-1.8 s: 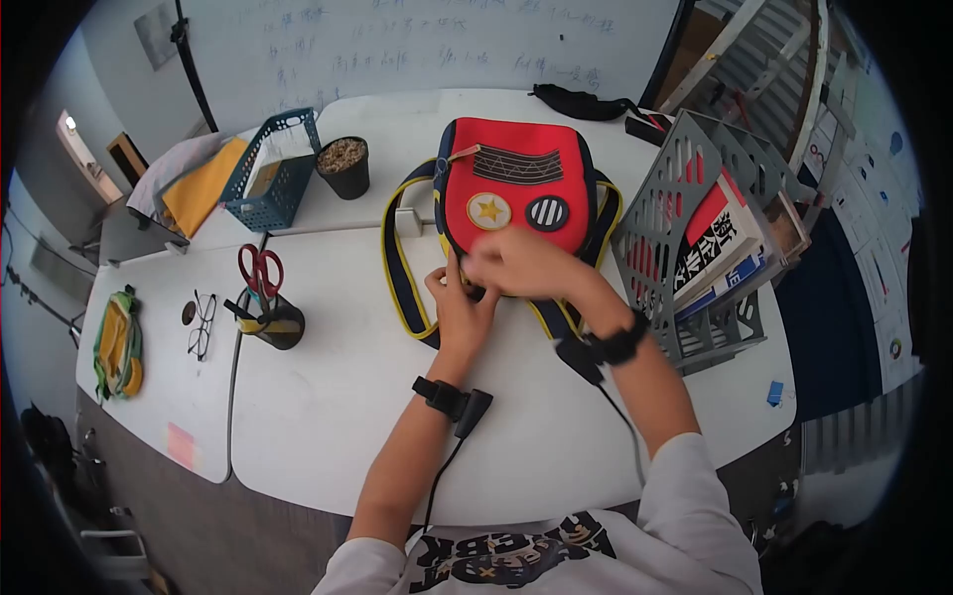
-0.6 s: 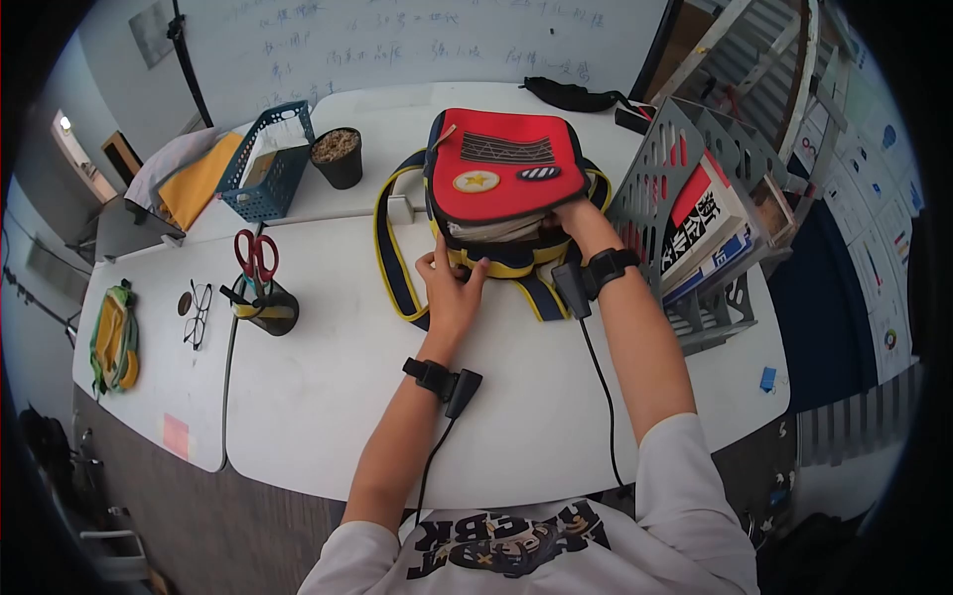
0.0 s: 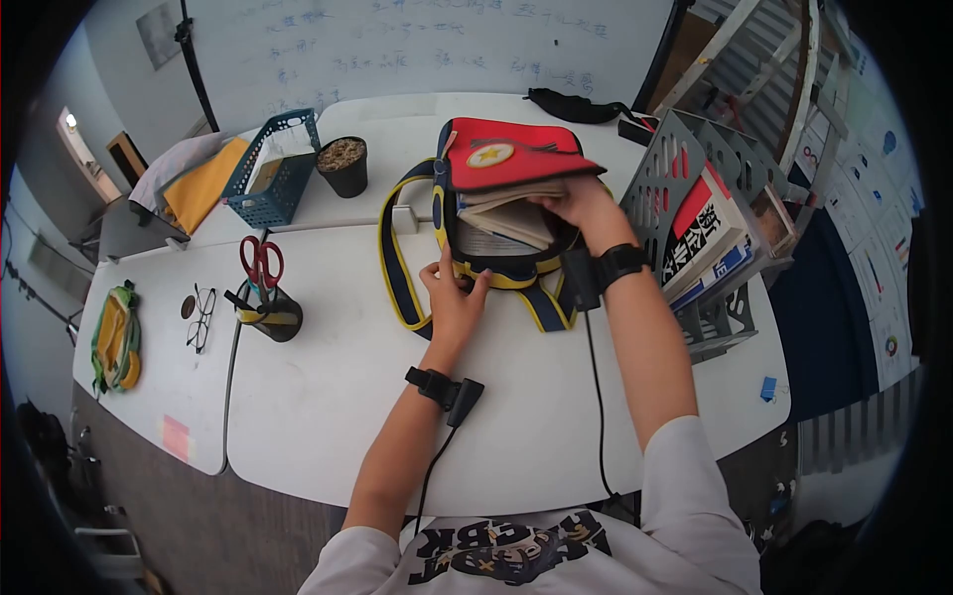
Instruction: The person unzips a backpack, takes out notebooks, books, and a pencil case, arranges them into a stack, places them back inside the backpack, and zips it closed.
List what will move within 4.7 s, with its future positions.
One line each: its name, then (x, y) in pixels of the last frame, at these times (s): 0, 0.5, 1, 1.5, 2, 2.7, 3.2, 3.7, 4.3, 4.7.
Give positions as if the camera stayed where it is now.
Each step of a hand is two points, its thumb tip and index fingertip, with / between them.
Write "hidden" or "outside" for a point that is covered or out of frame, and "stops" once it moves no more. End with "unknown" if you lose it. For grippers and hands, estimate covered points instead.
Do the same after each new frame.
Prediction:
lavender spiral notebook: (506, 195) (504, 271) (506, 374) (448, 427) stops
worn white coverless book: (499, 238) hidden hidden hidden (493, 240) (493, 239) (489, 237) (519, 198) (508, 355) (517, 406)
teal pencil case: hidden hidden hidden hidden (485, 222) (498, 230) (501, 229) (507, 265) (515, 324) (518, 377)
left hand: (485, 275)/(442, 241) (432, 250)/(453, 251) (484, 392)/(471, 372) (466, 395)/(431, 395) (460, 248)/(448, 180) (456, 253)/(443, 182) (455, 256)/(443, 187) (455, 220)/(445, 191) (484, 389)/(497, 344) (457, 384)/(433, 382)
right hand: (556, 151)/(537, 163) (539, 248)/(541, 249) (561, 269)/(559, 235) (530, 217)/(531, 210) (508, 217)/(509, 197) (506, 200)/(509, 175) (551, 174)/(544, 159) (559, 147)/(538, 154) (547, 353)/(552, 316) (547, 422)/(570, 378)

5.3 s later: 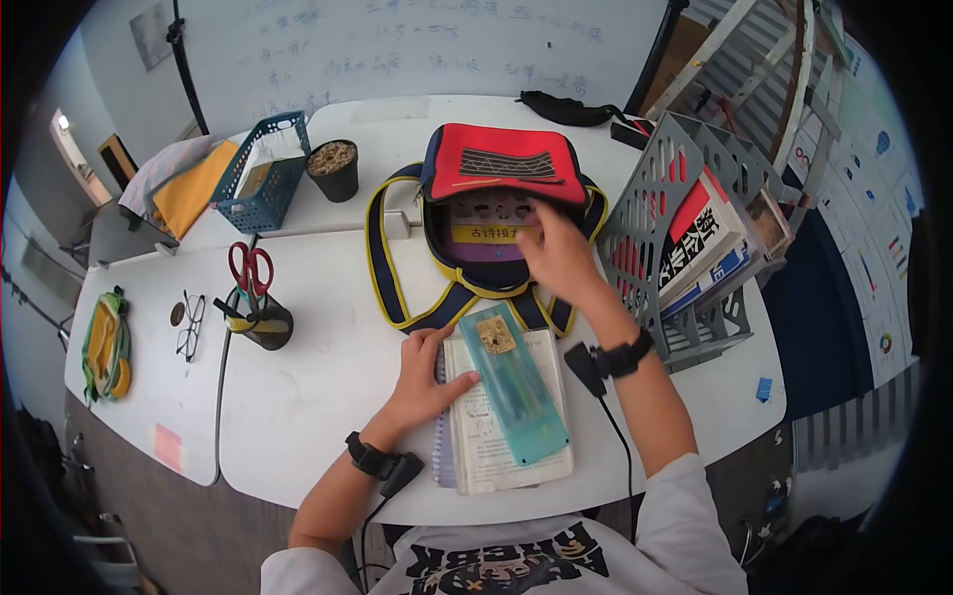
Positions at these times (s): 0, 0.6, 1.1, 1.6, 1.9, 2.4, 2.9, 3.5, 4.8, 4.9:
red backpack with navy and yellow straps: (503, 190) (499, 196) (503, 195) (520, 189) (518, 178) (518, 199) stops
lavender spiral notebook: (445, 431) (445, 431) (445, 431) (445, 431) (445, 431) (445, 431) (445, 431) (440, 452) (402, 482) (419, 467)
worn white coverless book: (508, 412) (508, 412) (508, 412) (508, 412) (508, 412) (508, 412) (483, 418) (455, 424) (485, 411) (492, 407)
teal pencil case: (514, 384) (514, 384) (514, 384) (514, 384) (514, 384) (514, 384) (514, 384) (454, 328) (436, 382) (461, 380)
purple picture book: (488, 231) (485, 234) (484, 237) (485, 204) (486, 231) (551, 405) (532, 421) (547, 394) (555, 402) (561, 398)
left hand: (475, 380)/(448, 328) (473, 380)/(449, 334) (472, 379)/(448, 333) (473, 378)/(449, 335) (473, 379)/(450, 335) (463, 363)/(444, 331) (460, 362)/(441, 331) (480, 393)/(420, 354) (408, 390)/(409, 352) (445, 386)/(430, 347)
right hand: (523, 237)/(528, 205) (519, 199)/(524, 182) (534, 176)/(529, 175) (566, 161)/(557, 159) (548, 208)/(534, 207) (613, 401)/(600, 360) (562, 415)/(559, 381) (583, 387)/(566, 366) (541, 397)/(533, 363) (537, 400)/(527, 366)

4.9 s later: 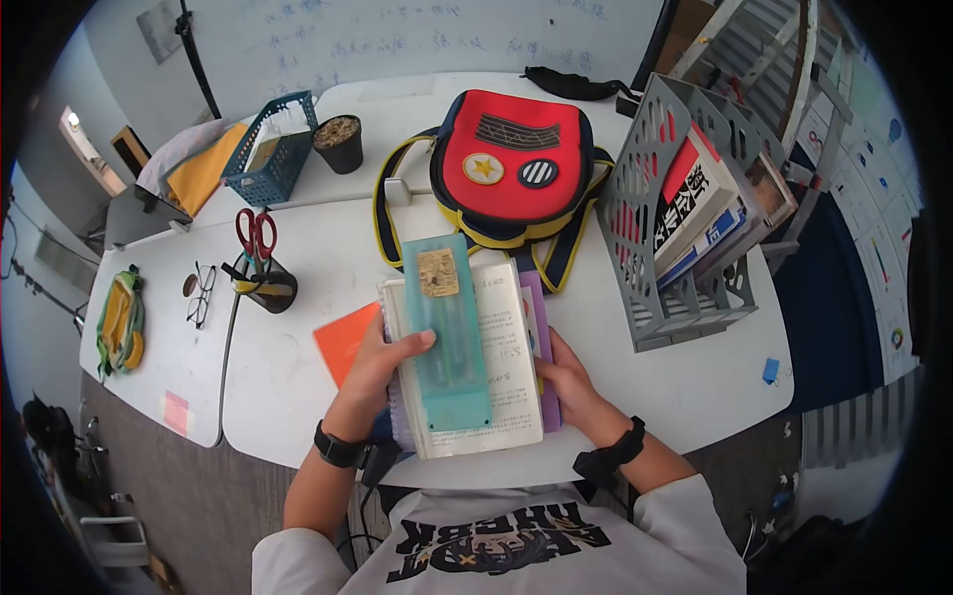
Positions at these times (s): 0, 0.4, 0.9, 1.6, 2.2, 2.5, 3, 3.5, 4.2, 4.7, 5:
lavender spiral notebook: (401, 416) (409, 416) (399, 399) hidden hidden hidden hidden (419, 392) (428, 375) (424, 390) (456, 350)
worn white coverless book: (476, 360) (512, 355) (471, 336) (464, 342) (361, 345) (373, 340) (403, 352) (492, 349) (506, 354) (509, 357) (543, 306)
teal pencil case: (447, 333) (457, 331) (431, 311) (411, 313) (333, 308) (337, 313) (359, 318) (468, 313) (482, 316) (474, 325) (481, 310)
purple picture book: (542, 350) (542, 371) (541, 397) (541, 397) (541, 397) (541, 397) (541, 397) (541, 397) (557, 346) (570, 325) (510, 241)
orange and blue book: (348, 342) (442, 335) (546, 324) (533, 322) (488, 312) (500, 306) (490, 293) hidden hidden hidden hidden
left hand: (427, 335)/(420, 302) (438, 342)/(431, 289) (404, 304)/(419, 297) (384, 313)/(410, 304) (346, 313)/(386, 294) (341, 315)/(383, 298) (346, 321)/(387, 302) (451, 302)/(433, 295) (458, 321)/(424, 313) (469, 350)/(447, 307) (486, 360)/(422, 260)
right hand: (525, 358)/(518, 326) (532, 348)/(524, 321) (554, 331)/(529, 316) (555, 327)/(561, 303) (537, 313)/(519, 297) (559, 315)/(509, 300) (495, 349)/(498, 304) (504, 340)/(506, 300) (569, 319)/(557, 319) (538, 355)/(542, 314) (547, 333)/(569, 256)

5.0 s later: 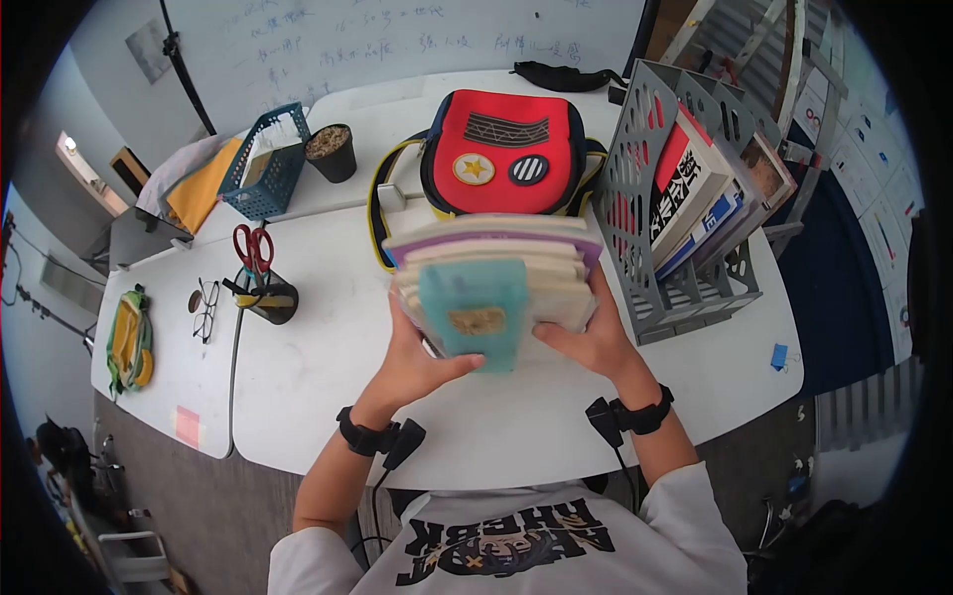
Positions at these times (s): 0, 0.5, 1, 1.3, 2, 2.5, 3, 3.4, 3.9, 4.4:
lavender spiral notebook: (451, 354) (502, 280) (505, 262) (508, 275) (506, 280) (513, 294) (510, 294) (507, 279) (504, 274) (501, 272)
worn white coverless book: (536, 305) (520, 321) (532, 307) (528, 313) (524, 327) (521, 328) (520, 329) (524, 320) stops
teal pencil case: (474, 312) (475, 343) (479, 336) (474, 337) (470, 345) (470, 347) (463, 344) (466, 342) (459, 342) (457, 341)
purple picture book: (494, 242) (487, 252) (485, 227) (492, 241) (486, 235) (489, 227) (498, 233) (463, 247) (505, 251) (509, 243)
orange and blue book: hidden (506, 268) (504, 249) (507, 262) (506, 261) (514, 279) (554, 285) (598, 259) (702, 312) (707, 308)
left hand: (481, 362)/(413, 265) (489, 375)/(419, 266) (487, 375)/(432, 266) (479, 374)/(441, 277) (474, 381)/(439, 276) (474, 381)/(441, 273) (471, 378)/(441, 280) (473, 383)/(446, 283) stops
right hand: (540, 333)/(560, 253) (522, 369)/(570, 282) (491, 379)/(508, 356) (581, 330)/(594, 321) (598, 287)/(576, 268) (580, 334)/(554, 288) (578, 315)/(573, 282) (611, 290)/(607, 261) (729, 346)/(743, 309) (736, 351)/(756, 308)

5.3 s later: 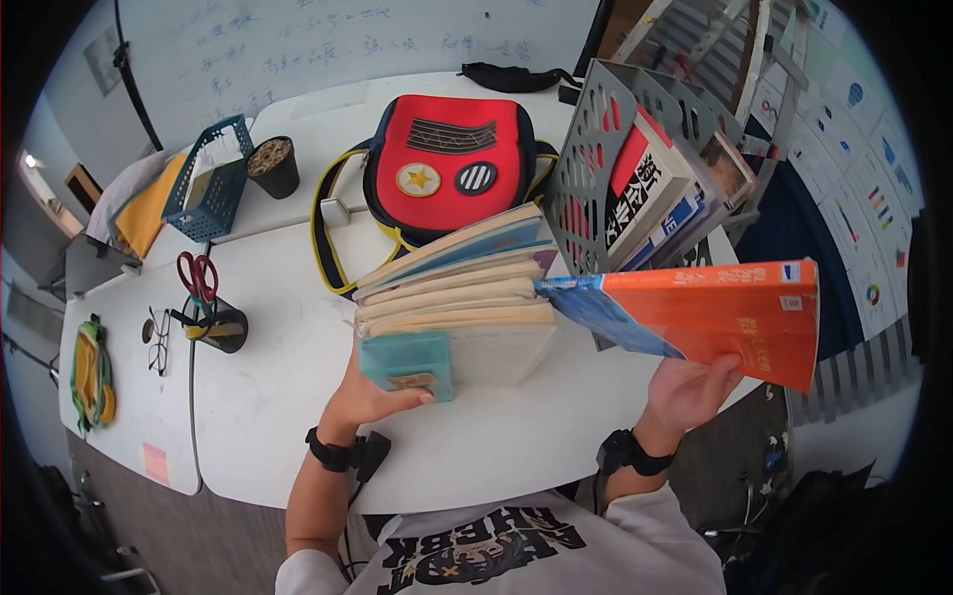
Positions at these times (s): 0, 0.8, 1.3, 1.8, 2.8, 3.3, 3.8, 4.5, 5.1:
lavender spiral notebook: (448, 292) (417, 302) (446, 281) (452, 289) (457, 286) (449, 257) (477, 269) (476, 347) hidden
worn white coverless book: (476, 335) (477, 359) (472, 357) (464, 350) (486, 351) (483, 324) (447, 302) (542, 245) (498, 276)
teal pencil case: (407, 364) (408, 374) (409, 379) (404, 379) (434, 371) (423, 349) (401, 336) (525, 287) (472, 319)
purple picture book: (459, 272) (462, 277) (459, 263) (462, 273) (454, 266) (459, 244) (492, 265) (420, 219) (527, 219)
orange and blue book: (688, 317) (552, 319) (469, 314) (459, 319) (462, 319) (454, 276) (461, 278) (469, 323) hidden
left hand: (430, 402)/(394, 314) (428, 413)/(400, 322) (426, 418)/(409, 328) (425, 415)/(414, 335) (438, 413)/(374, 290) (434, 381)/(396, 300) (385, 332)/(413, 314) (387, 298)/(385, 243) (406, 130)/(400, 120)
right hand: (735, 368)/(755, 321) (587, 361)/(585, 320) (525, 413)/(563, 287) (501, 363)/(539, 252) (479, 398)/(484, 315) (481, 368)/(519, 290) (465, 409)/(476, 311) (598, 341)/(536, 304) (568, 350)/(536, 290)

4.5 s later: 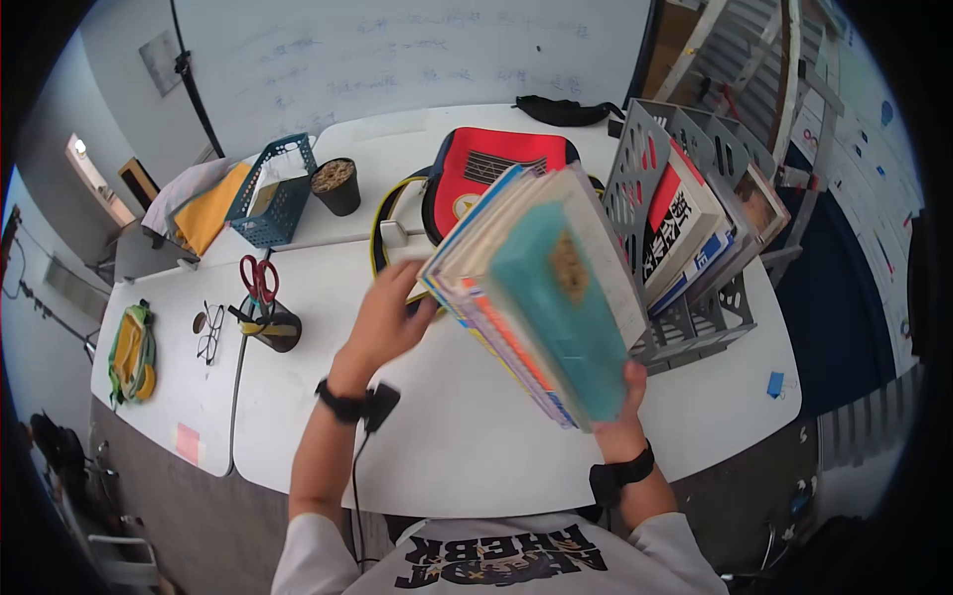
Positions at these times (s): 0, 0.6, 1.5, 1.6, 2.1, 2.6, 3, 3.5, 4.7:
red backpack with navy and yellow straps: (491, 167) (495, 185) (474, 227) (474, 221) (490, 206) (488, 201) (483, 196) (491, 191) (482, 198)
worn white coverless book: (581, 275) (539, 301) hidden hidden hidden hidden hidden hidden hidden
teal pencil case: (563, 312) (513, 339) hidden hidden hidden hidden hidden hidden hidden
purple picture book: (472, 245) (568, 250) hidden hidden hidden hidden hidden hidden hidden
left hand: (437, 314)/(439, 264) (462, 164)/(456, 154) (488, 240)/(484, 231) (481, 243)/(475, 234) (493, 260)/(490, 246) (433, 227)/(432, 203) (432, 217)/(430, 213) (454, 193)/(442, 209) (470, 254)/(489, 223)
right hand: (625, 366)/(573, 330) (596, 372)/(574, 317) (525, 225)/(509, 214) (520, 227)/(505, 216) (512, 224)/(504, 217) (502, 280)/(500, 273) (443, 235)/(444, 217) (437, 225)/(442, 216) (570, 214)/(574, 204)

